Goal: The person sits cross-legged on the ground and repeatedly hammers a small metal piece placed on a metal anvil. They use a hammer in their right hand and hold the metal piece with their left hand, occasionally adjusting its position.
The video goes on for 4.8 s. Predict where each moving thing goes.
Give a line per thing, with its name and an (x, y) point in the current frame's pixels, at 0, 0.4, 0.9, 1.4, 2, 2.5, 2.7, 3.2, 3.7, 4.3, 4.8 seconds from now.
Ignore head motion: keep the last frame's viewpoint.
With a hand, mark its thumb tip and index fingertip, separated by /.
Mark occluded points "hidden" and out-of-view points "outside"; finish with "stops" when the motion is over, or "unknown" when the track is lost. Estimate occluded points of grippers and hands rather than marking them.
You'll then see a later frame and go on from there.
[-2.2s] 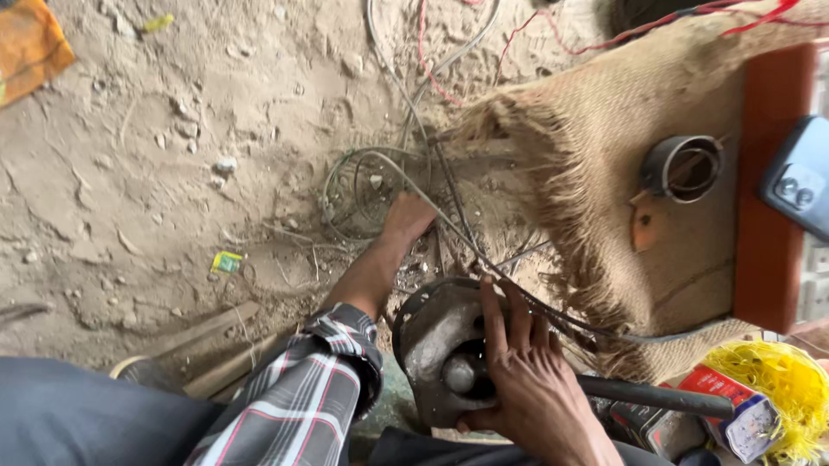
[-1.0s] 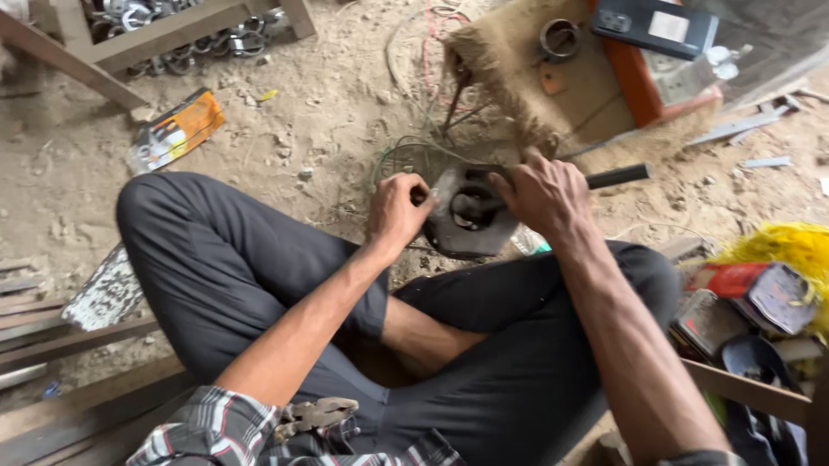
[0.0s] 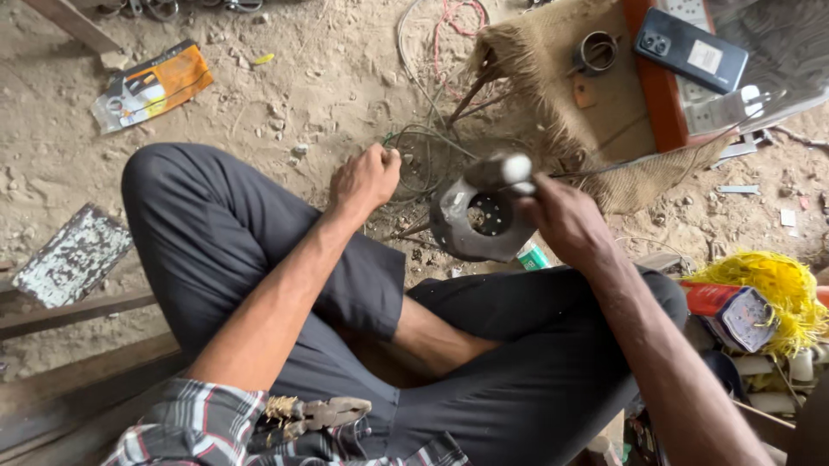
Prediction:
steel hammer with black handle: (525, 186) (516, 187) (544, 164) (542, 146) (570, 142) (554, 138) (539, 130) (544, 146) (528, 177) stops
small shiny metal piece: (449, 199) (449, 199) (449, 199) (467, 189) (465, 194) (456, 192) (447, 190) (454, 194) stops
left hand: (387, 156)/(381, 163) (394, 162)/(387, 161) (439, 176)/(441, 157) (474, 188)/(463, 174) (465, 197)/(459, 193) (453, 191)/(454, 183) (448, 187)/(449, 178) (420, 155)/(430, 153) (456, 200)/(447, 184) (453, 195)/(451, 187) (450, 170)/(445, 180)
right hand: (520, 204)/(528, 195) (512, 199)/(533, 199) (543, 176)/(541, 151) (551, 155)/(540, 167) (606, 145)/(559, 175) (590, 144)/(550, 176) (566, 131)/(543, 162) (525, 153)/(531, 131) (501, 176)/(516, 162) stops

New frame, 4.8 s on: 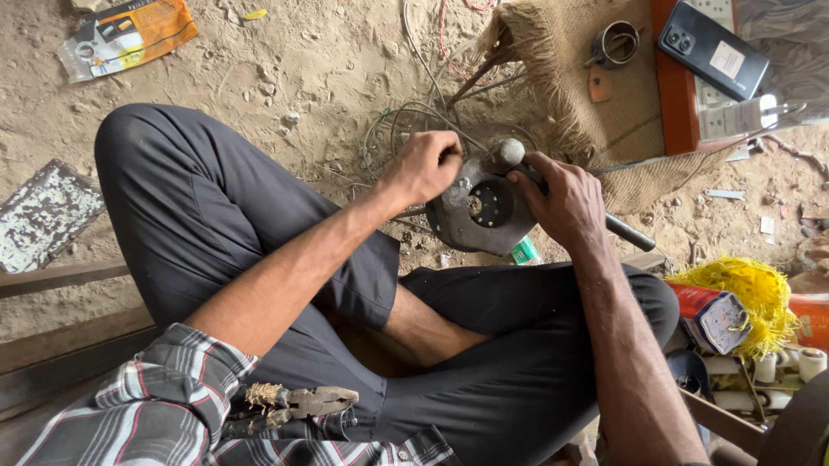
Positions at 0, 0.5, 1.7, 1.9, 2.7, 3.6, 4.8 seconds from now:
steel hammer with black handle: (538, 177) (533, 181) (517, 187) (525, 177) (516, 191) (510, 192) (555, 164)
small shiny metal piece: (462, 184) (466, 182) (445, 184) stops
left hand: (454, 158)/(448, 167) (462, 182)/(461, 177) (421, 113)/(431, 128) (420, 113)/(431, 127) (423, 116)/(433, 126) (435, 103)/(424, 128) (424, 94)/(427, 107)
right hand: (511, 176)/(525, 160) (508, 182)/(523, 167) (496, 186)/(506, 171) (509, 178)/(515, 157) (494, 191)/(506, 179) (490, 196)/(499, 181) (532, 155)/(540, 150)

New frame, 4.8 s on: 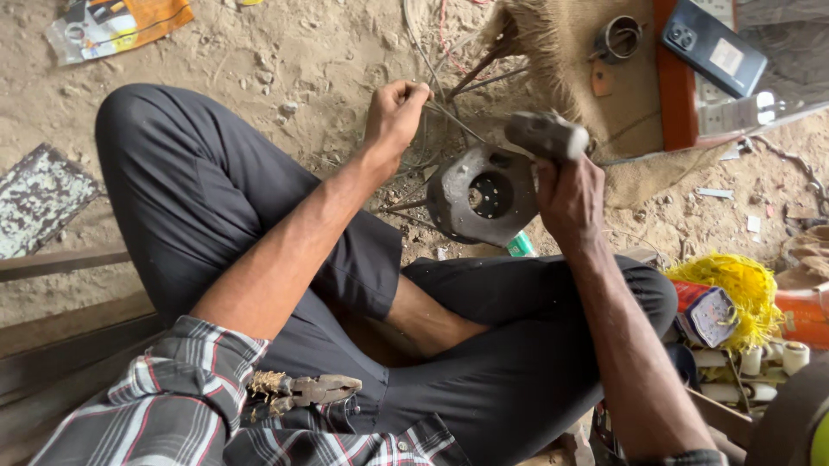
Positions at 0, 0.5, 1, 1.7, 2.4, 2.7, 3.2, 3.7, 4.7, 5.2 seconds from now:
steel hammer with black handle: (554, 160) (531, 172) (517, 183) (514, 180) (535, 172) (548, 155) (522, 166) (530, 158) (509, 186) (525, 171)
left hand: (425, 90)/(428, 103) (406, 101)/(425, 99) (428, 110)/(424, 92) (444, 121)/(439, 106) (458, 138)/(461, 129) (433, 102)/(435, 91) (412, 107)/(422, 96) (453, 157)/(449, 149) (408, 155)/(411, 156) (409, 153)/(415, 155)
right hand: (532, 151)/(540, 147) (508, 165)/(522, 159) (487, 179)/(502, 167) (489, 178)/(501, 166) (506, 166)/(526, 162) (523, 151)/(527, 141) (501, 165)/(514, 159) (516, 154)/(534, 131) (490, 187)/(499, 171) (506, 166)/(521, 150)

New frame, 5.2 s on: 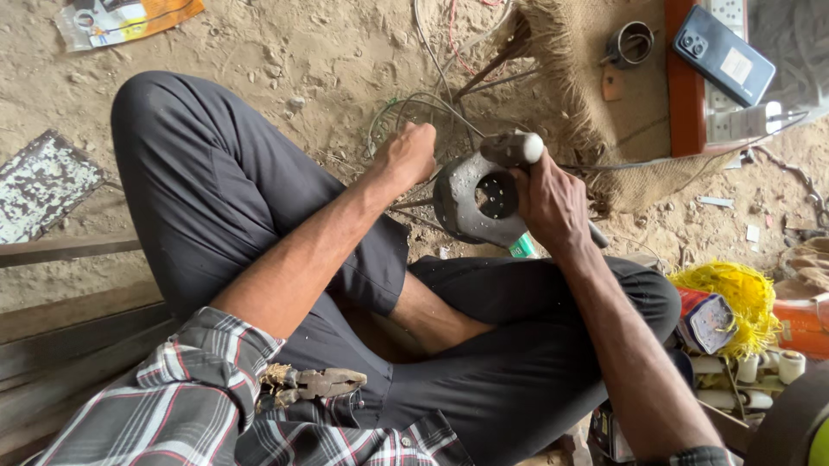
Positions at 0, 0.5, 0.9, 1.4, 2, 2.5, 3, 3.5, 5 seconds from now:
steel hammer with black handle: (534, 173) (530, 171) (514, 189) (526, 183) (508, 205) (519, 184) (531, 175) (536, 174) (554, 178)
left hand: (416, 152)/(422, 154) (454, 162)/(443, 166) (422, 141)/(427, 138) (419, 142)/(424, 145) (420, 148)/(423, 144) (419, 149)/(424, 145) (420, 150)/(422, 148) (420, 152)/(420, 151) (416, 134)/(427, 118)
right hand: (515, 168)/(530, 152) (514, 166)/(529, 150) (495, 187)/(509, 179) (507, 181)/(517, 161) (486, 201)/(498, 193) (495, 188)/(507, 171) (505, 176)/(514, 158) (507, 178)/(514, 156) (521, 162)/(540, 156)

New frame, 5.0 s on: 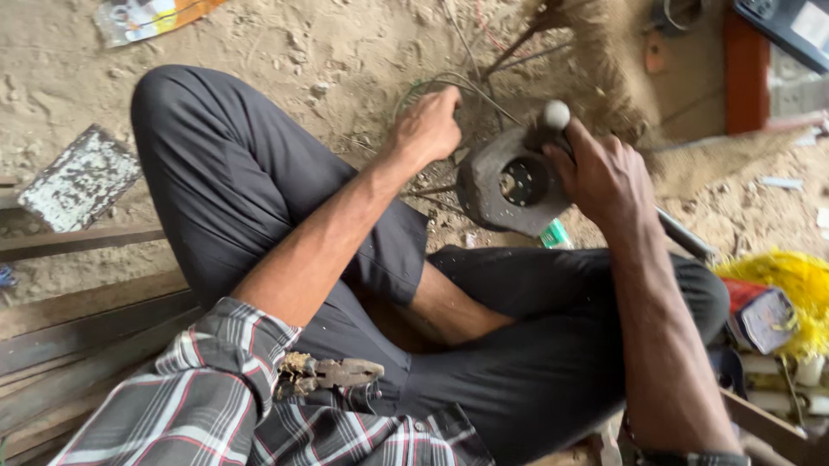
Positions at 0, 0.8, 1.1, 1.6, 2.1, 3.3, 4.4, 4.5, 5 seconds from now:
steel hammer with black handle: (586, 162) (565, 153) (564, 168) (578, 183) (568, 177) (625, 132) (601, 138) (607, 150) (580, 152)
left hand: (437, 121)/(448, 102) (435, 148)/(443, 142) (454, 155)/(454, 155) (458, 189)/(453, 193) (470, 176)/(466, 181) (515, 139)/(517, 124) (478, 100)/(497, 97) (474, 97)/(492, 91) (486, 124)/(499, 115)
right hand: (549, 146)/(570, 138) (550, 165)/(571, 159) (550, 179)/(570, 174) (569, 195)/(575, 157) (562, 188)/(567, 164) (597, 132)/(615, 118) (576, 138)/(583, 131) (586, 138)/(593, 127) (561, 150)/(571, 138)

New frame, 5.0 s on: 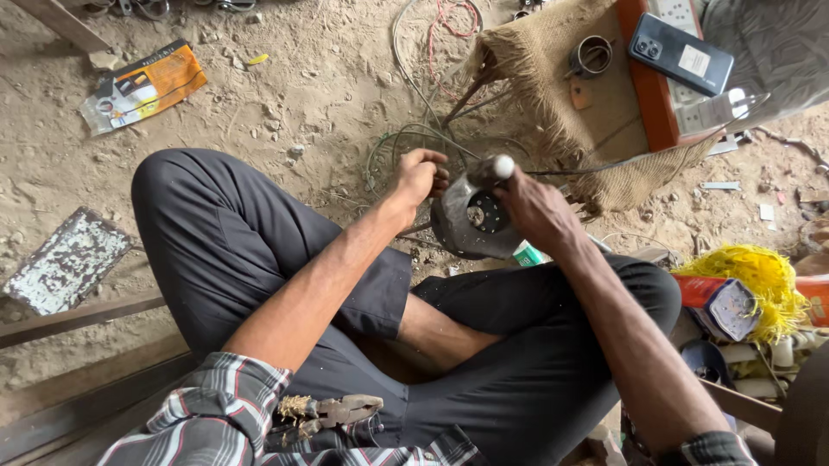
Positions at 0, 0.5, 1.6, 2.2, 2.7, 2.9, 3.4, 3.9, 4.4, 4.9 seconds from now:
steel hammer with black handle: (518, 192) (536, 172) (520, 188) (516, 194) (523, 181) (543, 169) (531, 178) stops
left hand: (433, 174)/(444, 164) (461, 189)/(458, 181) (429, 182)/(433, 166) (420, 187)/(428, 176) (435, 187)/(441, 179) (450, 198)/(445, 184) (446, 194)/(446, 183) (461, 189)/(459, 177) (453, 184)/(450, 179) (453, 189)/(453, 179)
right hand: (500, 192)/(508, 180) (521, 168)/(533, 160) (502, 189)/(506, 169) (494, 195)/(499, 180) (506, 179)/(514, 170) (525, 165)/(534, 154) (504, 174)/(524, 173) stops

